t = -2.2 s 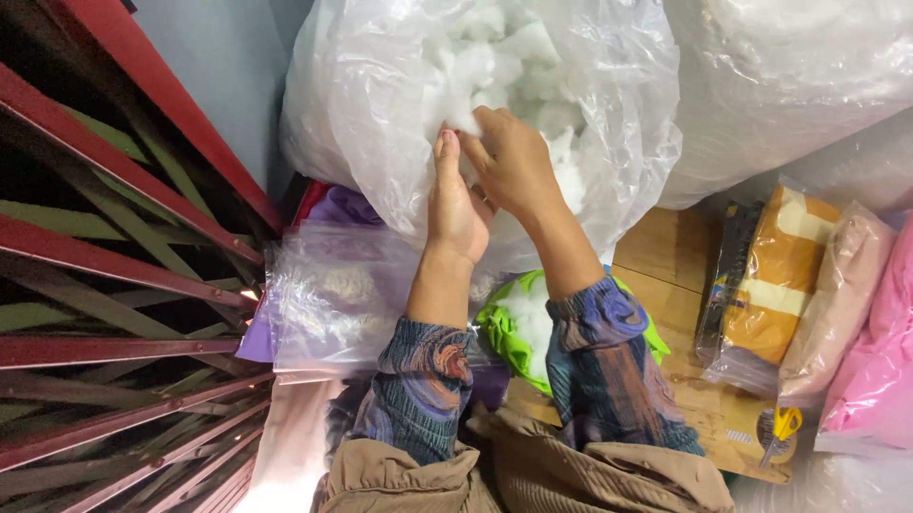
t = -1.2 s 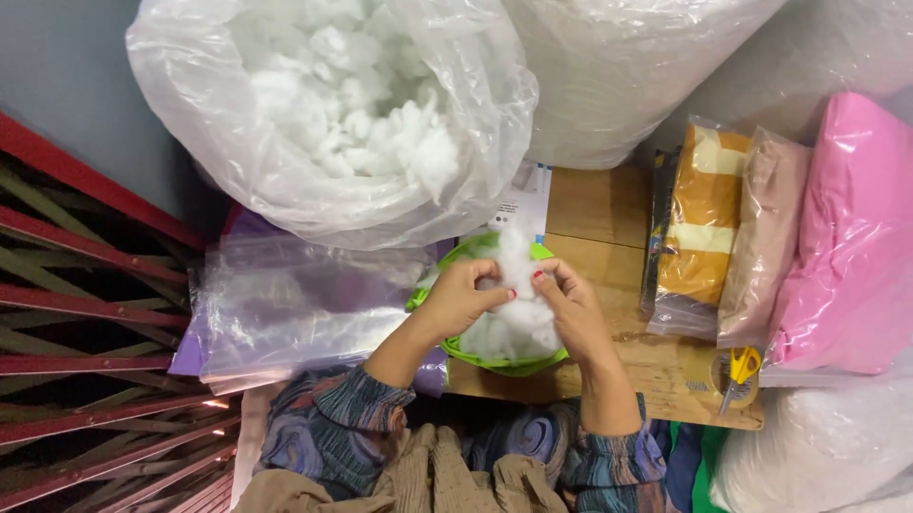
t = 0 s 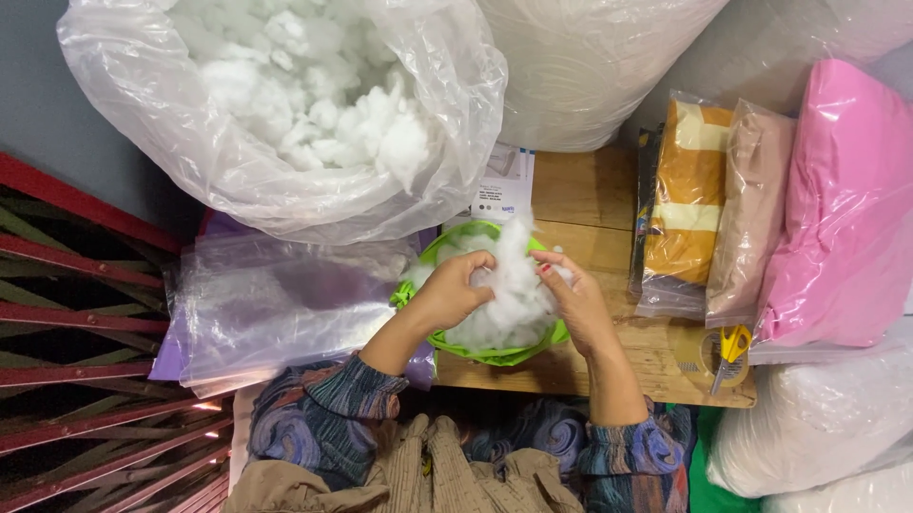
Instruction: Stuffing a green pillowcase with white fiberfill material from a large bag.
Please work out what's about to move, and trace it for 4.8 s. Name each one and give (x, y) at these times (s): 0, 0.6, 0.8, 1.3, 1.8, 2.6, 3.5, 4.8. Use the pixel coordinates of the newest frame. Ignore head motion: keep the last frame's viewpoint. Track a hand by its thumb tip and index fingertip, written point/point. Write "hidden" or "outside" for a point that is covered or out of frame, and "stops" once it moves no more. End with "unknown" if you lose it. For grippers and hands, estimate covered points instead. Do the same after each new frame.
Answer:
first tuft of white fiberfill: (514, 265) (527, 255) (525, 253) (520, 259) (618, 233) (481, 258) (492, 258) hidden
left hand: (490, 297)/(500, 275) (500, 284)/(500, 262) (485, 281)/(489, 259) (494, 288)/(498, 277) (457, 261)/(454, 246) (489, 280)/(490, 280) (463, 267)/(463, 258) (471, 280)/(473, 254)
right hand: (536, 269)/(532, 256) (554, 250)/(556, 255) (575, 240)/(575, 245) (531, 264)/(538, 254) (615, 237)/(620, 228) (504, 271)/(502, 274) (521, 280)/(508, 266) (526, 293)/(520, 264)

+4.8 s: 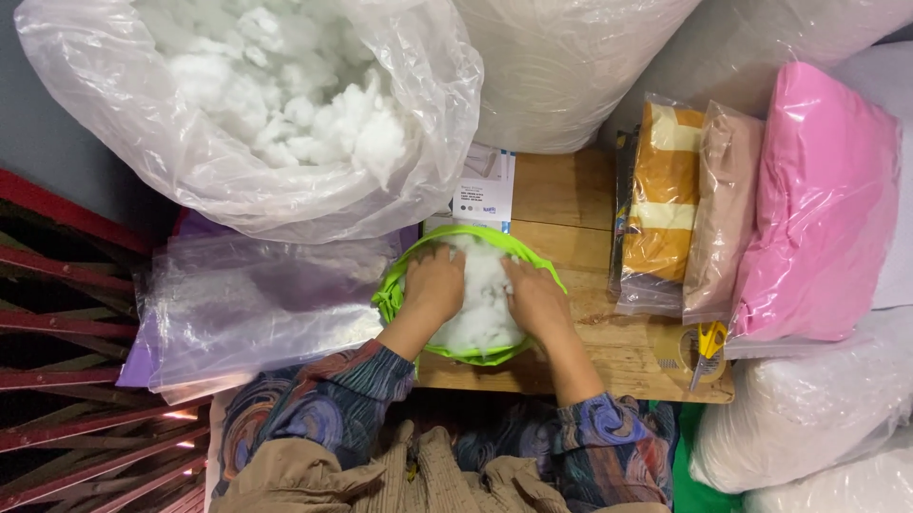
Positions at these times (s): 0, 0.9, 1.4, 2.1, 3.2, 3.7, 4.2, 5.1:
second tuft of white fiberfill: hidden hidden hidden (372, 136) (395, 151) (507, 282) (502, 261) (498, 261)
left hand: (456, 279)/(459, 254) (472, 299)/(473, 278) (478, 308)/(485, 275) (439, 240)/(444, 221) (329, 159)/(324, 135) (488, 263)/(476, 223) (489, 256)/(489, 240) (466, 265)/(463, 245)
right hand: (511, 292)/(505, 264) (497, 312)/(493, 304) (493, 303)/(497, 270) (444, 247)/(441, 217) (400, 150)/(390, 130) (522, 291)/(521, 282) (533, 249)/(537, 238) (524, 277)/(529, 261)

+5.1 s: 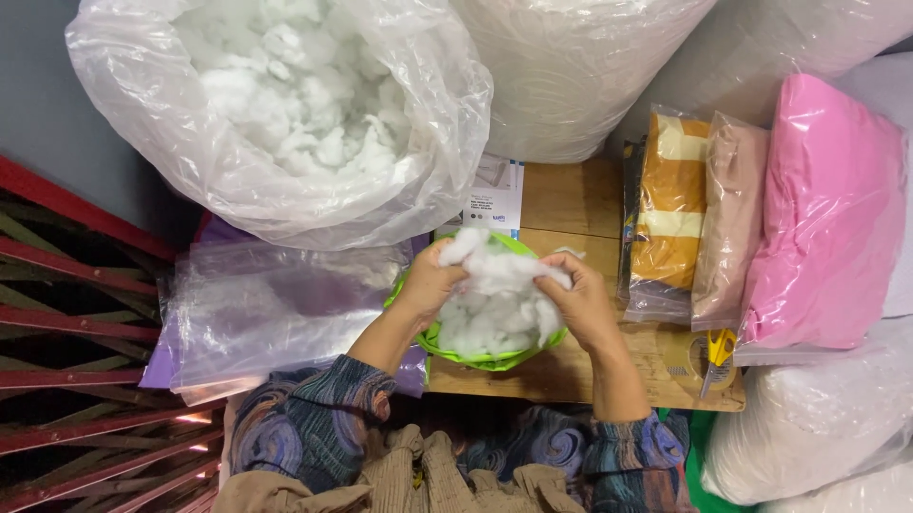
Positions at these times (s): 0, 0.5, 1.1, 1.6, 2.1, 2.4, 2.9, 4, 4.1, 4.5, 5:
left hand: (471, 270)/(468, 251) (457, 270)/(461, 243) (473, 284)/(489, 253) (454, 282)/(457, 241) (463, 279)/(473, 242) (469, 289)/(473, 255) (454, 282)/(461, 256) (488, 299)/(492, 264) (502, 304)/(500, 269) (474, 301)/(474, 271) (487, 291)/(486, 266)
right hand: (528, 282)/(533, 266) (584, 265)/(592, 251) (496, 289)/(500, 263) (548, 273)/(554, 248) (491, 285)/(509, 238) (489, 298)/(497, 253) (527, 278)/(539, 250) (503, 296)/(512, 260) (496, 308)/(493, 280) (524, 305)/(524, 255) (505, 306)/(504, 262)

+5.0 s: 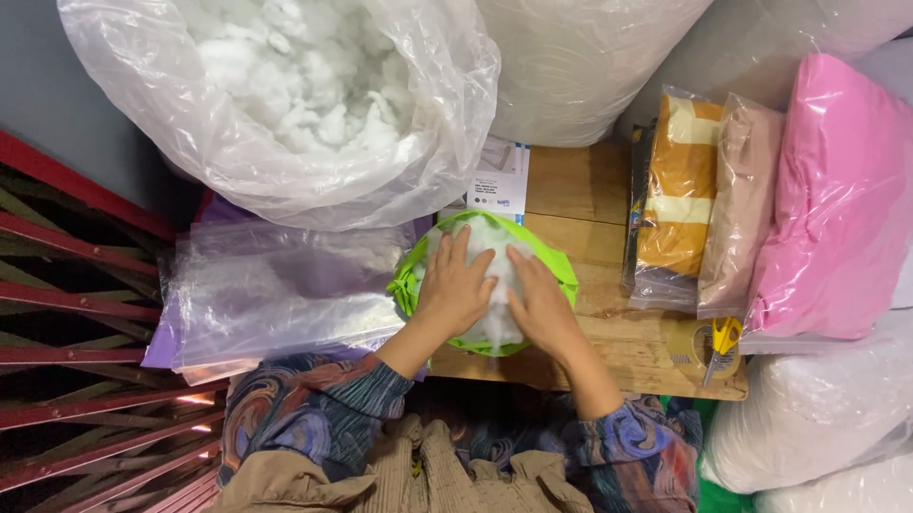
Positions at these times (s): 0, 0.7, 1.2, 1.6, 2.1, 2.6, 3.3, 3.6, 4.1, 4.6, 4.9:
left hand: (490, 279)/(489, 254) (490, 281)/(486, 261) (496, 303)/(489, 290) (492, 270)/(489, 257) (477, 293)/(479, 271) (464, 298)/(476, 281) (465, 270)/(480, 238) (483, 280)/(483, 257) (476, 292)/(472, 286) (479, 271)/(466, 245) (471, 294)/(470, 272)
right hand: (507, 295)/(508, 249) (497, 312)/(497, 262) (531, 281)/(544, 276) (528, 296)/(541, 251) (495, 312)/(493, 265) (543, 275)/(548, 279) (518, 309)/(524, 256) (502, 308)/(496, 269) (534, 278)/(540, 272) (517, 305)/(521, 260) (497, 301)/(491, 270)

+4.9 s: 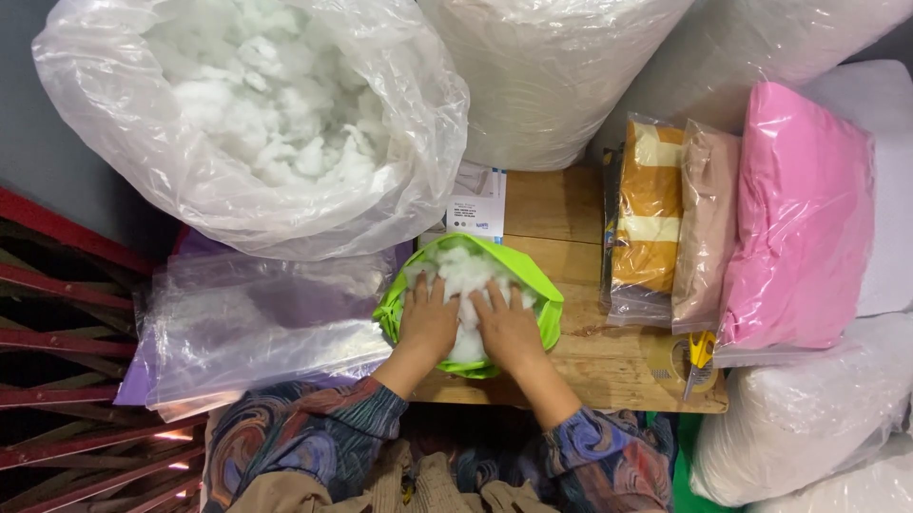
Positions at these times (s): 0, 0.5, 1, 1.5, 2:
left hand: (456, 319)/(454, 297) (461, 312)/(459, 290) (490, 331)/(488, 307) (469, 293)/(464, 290) (450, 313)/(446, 308)
right hand: (482, 325)/(475, 295) (495, 316)/(492, 279) (531, 334)/(527, 315) (518, 301)/(526, 297) (485, 298)/(500, 277)

